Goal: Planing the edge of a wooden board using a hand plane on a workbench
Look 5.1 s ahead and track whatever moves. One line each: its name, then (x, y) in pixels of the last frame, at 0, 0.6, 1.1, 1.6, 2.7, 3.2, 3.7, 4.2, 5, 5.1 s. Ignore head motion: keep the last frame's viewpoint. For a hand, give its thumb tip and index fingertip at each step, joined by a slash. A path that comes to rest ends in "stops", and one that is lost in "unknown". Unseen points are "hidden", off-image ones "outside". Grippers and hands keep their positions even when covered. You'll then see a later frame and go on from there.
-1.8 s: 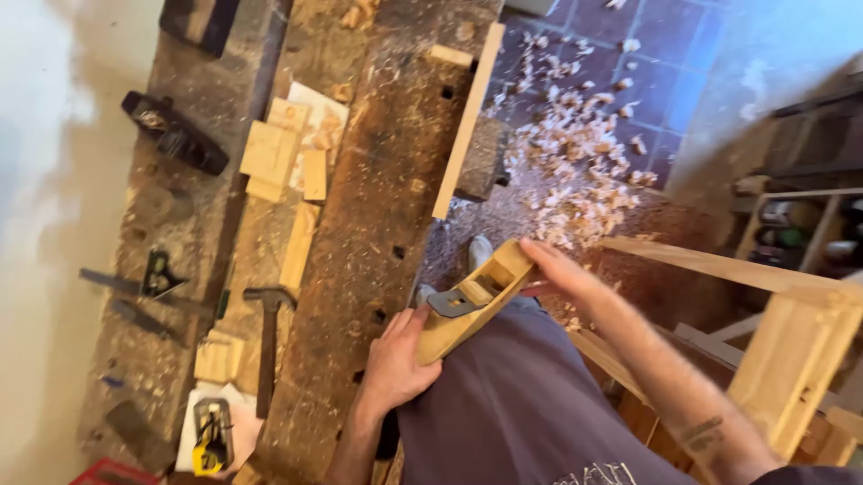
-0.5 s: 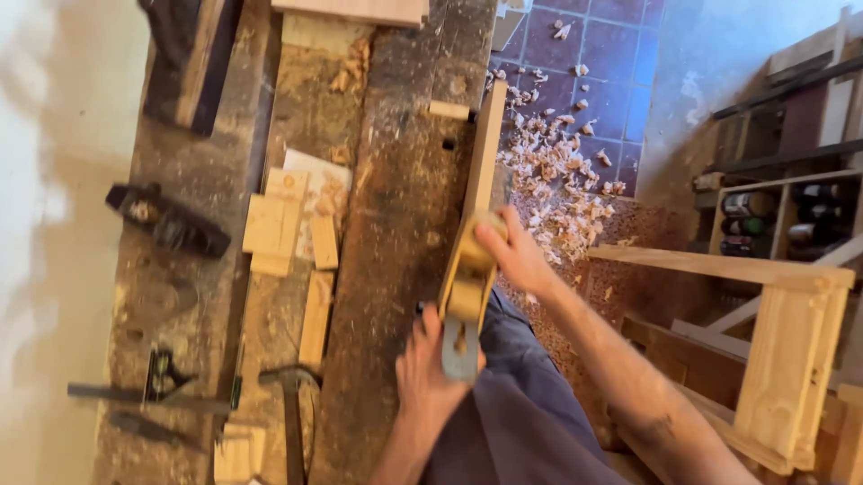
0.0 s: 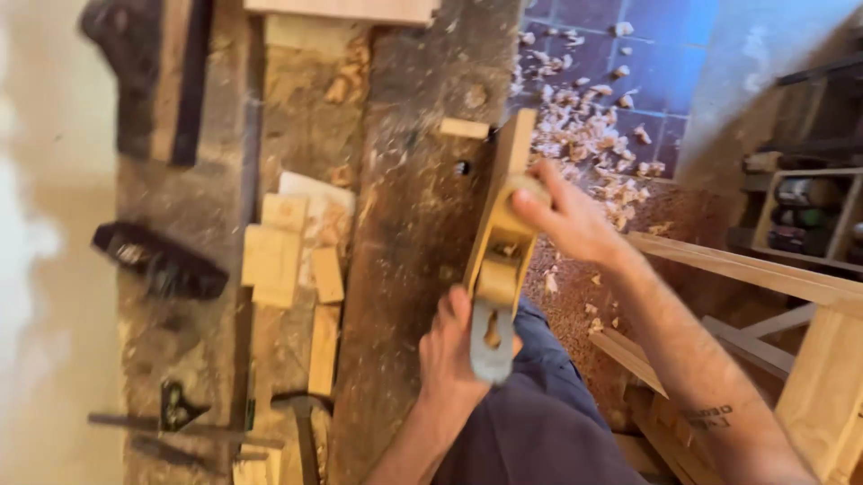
light wooden hand plane: (500, 273) (487, 363) (533, 160) (491, 452) outside outside (446, 474) (471, 439) (520, 256) (539, 186)
left hand: (509, 332)/(467, 305) (507, 405)/(470, 318) (567, 180)/(521, 87) outside/(479, 458) outside outside outside/(422, 439) outside/(445, 417) (525, 299)/(496, 204) (540, 193)/(521, 126)
right hand: (519, 196)/(523, 194) (509, 278)/(514, 277) (570, 33)/(556, 62) (501, 447)/(531, 436) (538, 463)/(495, 431) (481, 356)/(505, 352) (527, 122)/(529, 155) (489, 345)/(504, 335) (542, 156)/(554, 143) (561, 63)/(548, 98)

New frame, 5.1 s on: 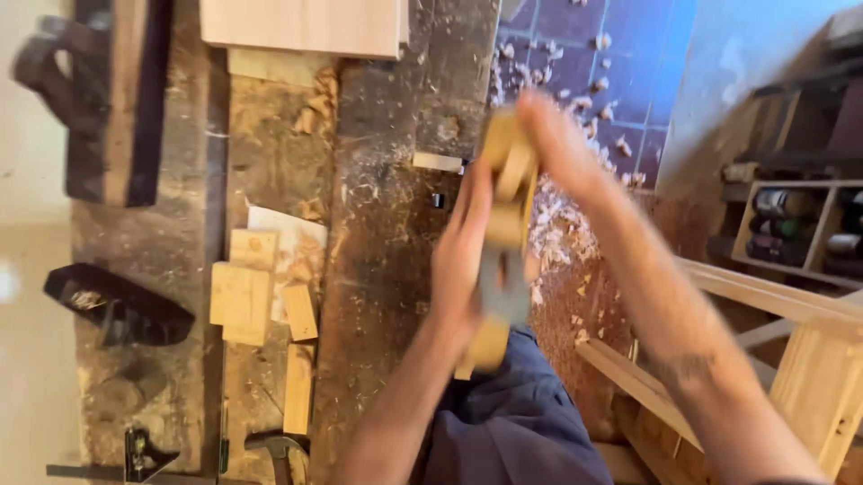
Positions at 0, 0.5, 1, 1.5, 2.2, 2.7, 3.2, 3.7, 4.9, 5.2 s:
light wooden hand plane: (503, 226) (488, 419) outside outside (543, 50) (459, 483) outside (454, 394) (519, 77) (435, 155)
left hand: (504, 233)/(482, 165) (507, 451)/(470, 354) outside outside/(420, 463) (562, 84)/outside outside/(408, 455) outside (466, 462)/(416, 412) (541, 155)/(495, 79) (410, 206)/(410, 174)
right hand: (524, 99)/(513, 131) (527, 382)/(575, 393) outside/(606, 421) (438, 387)/(461, 362) outside (491, 400)/(511, 359) (448, 458)/(456, 429) (464, 333)/(487, 297) (541, 48)/(526, 76) (597, 88)/(591, 75)

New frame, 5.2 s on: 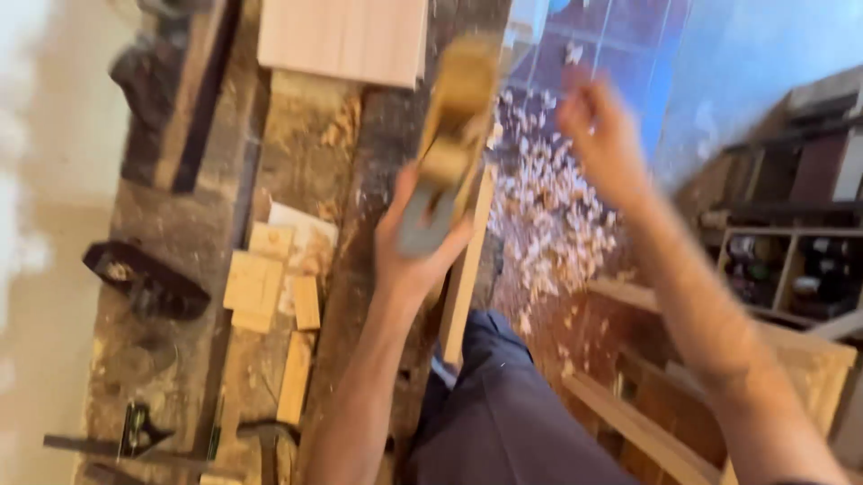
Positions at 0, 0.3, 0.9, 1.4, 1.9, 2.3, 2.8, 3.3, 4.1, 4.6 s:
light wooden hand plane: (446, 151) (356, 347) (357, 440) (382, 436) (445, 395) (453, 373) (571, 70) (408, 324) (371, 332) (360, 367)
left hand: (426, 187)/(426, 165) (381, 404)/(346, 382) outside outside outside/(404, 454) (449, 457)/(420, 428) (557, 110)/(527, 91) (384, 453)/(329, 416) (330, 462)/(275, 429) outside/(273, 460)
right hand: (567, 110)/(563, 101) (489, 183)/(489, 178) (481, 176)/(481, 186) (446, 344)/(465, 303) (450, 383)/(462, 353) (445, 341)/(467, 327) outside (381, 321)/(342, 340) (347, 316)/(346, 310) (350, 412)/(339, 386)

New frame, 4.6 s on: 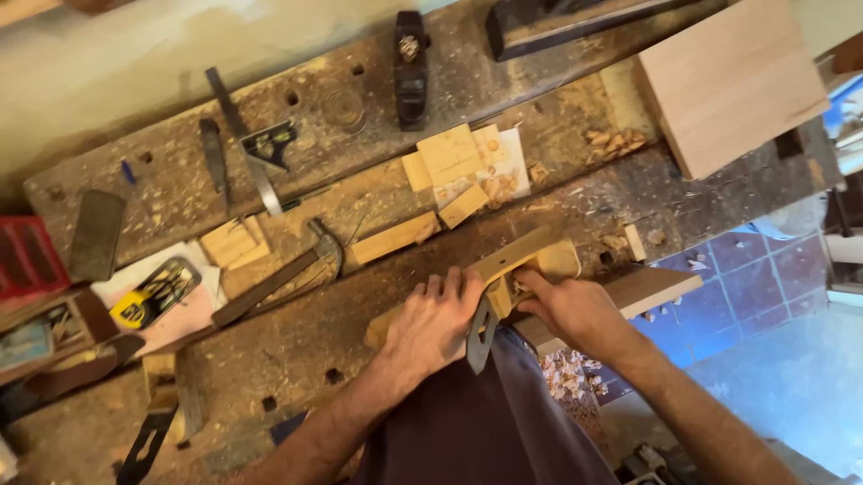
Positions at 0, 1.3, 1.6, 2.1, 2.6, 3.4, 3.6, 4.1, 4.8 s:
light wooden hand plane: (492, 280) (461, 44) stops
small dark hand plane: (410, 70) (410, 70) (410, 70) (425, 178) (524, 404) (444, 388) (465, 398) (513, 367) (564, 356)
left hand: (457, 323)/(468, 276) (502, 59)/(456, 39) (404, 74)/(437, 99) (415, 214)/(411, 227) (496, 441)/(485, 447) (405, 417)/(395, 424) (430, 426)/(421, 438) (490, 412)/(482, 400) (566, 377)/(596, 333)
right hand: (520, 304)/(518, 280) (659, 347)/(653, 344) (679, 293)/(677, 292) (749, 300)/(726, 291) (603, 395)/(567, 390) (566, 357)/(554, 369) (599, 385)/(581, 373) (567, 340)/(555, 342) (620, 333)/(602, 326)

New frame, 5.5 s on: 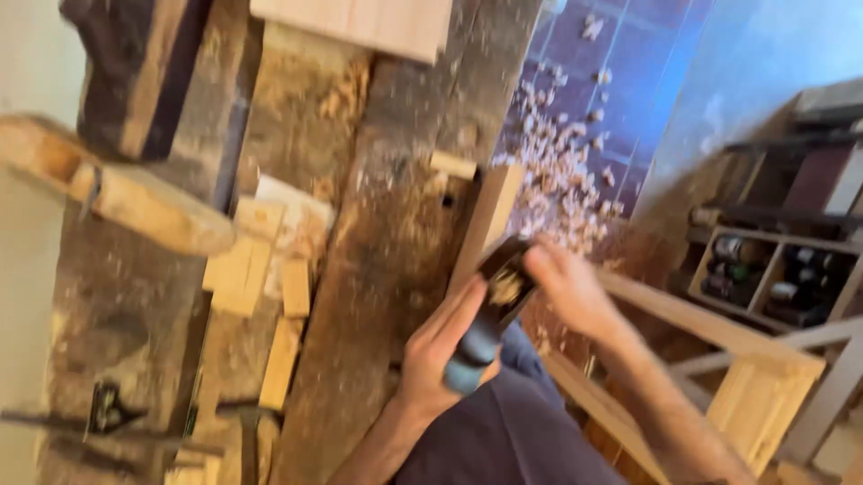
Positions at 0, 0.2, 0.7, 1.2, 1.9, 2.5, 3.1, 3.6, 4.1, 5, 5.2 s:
small dark hand plane: (492, 307) (441, 440) (469, 360) (497, 296) (541, 114) outside outside (306, 480) (358, 403) (364, 452) (374, 440)
left hand: (493, 341)/(479, 286) (447, 462)/(427, 420) (473, 378)/(455, 343) (505, 323)/(484, 279) (556, 160)/(530, 96) outside outside outside/(318, 454) (367, 441)/(366, 390) (383, 478)/(359, 427) (397, 460)/(371, 408)
right hand: (531, 252)/(533, 234) (464, 373)/(480, 385) (491, 302)/(491, 277) (529, 249)/(520, 231) (581, 43)/(562, 40) (457, 432)/(457, 425) outside (531, 297)/(534, 238) (499, 189)/(495, 164) (411, 384)/(418, 378) (420, 371)/(425, 362)

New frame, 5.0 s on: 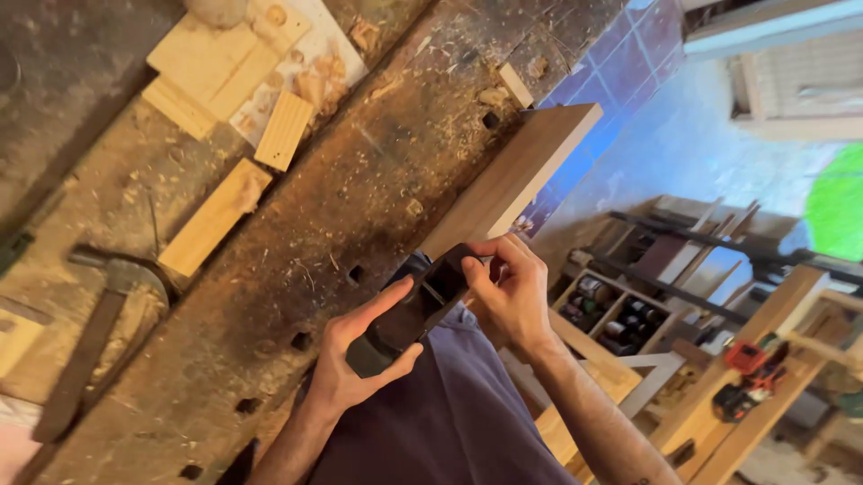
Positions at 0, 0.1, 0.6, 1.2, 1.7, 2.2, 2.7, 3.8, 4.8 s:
small dark hand plane: (415, 309) (431, 299) (633, 73) (606, 95) (460, 287) (691, 38) (490, 344) (532, 324) (561, 269)
left hand: (418, 346)/(408, 282) (438, 331)/(427, 266) (622, 116)/(629, 54) (595, 118)/(588, 78) (458, 315)/(450, 253) (679, 78)/(705, 7) (514, 414)/(504, 354) (554, 361)/(548, 320) (605, 305)/(605, 256)
right hand: (468, 258)/(470, 256) (485, 246)/(486, 241) (686, 46)/(678, 59) (625, 111)/(618, 128) (511, 252)/(515, 241) (751, 16)/(747, 34) (500, 309)/(494, 287) (538, 286)/(529, 261) (561, 227)/(553, 213)

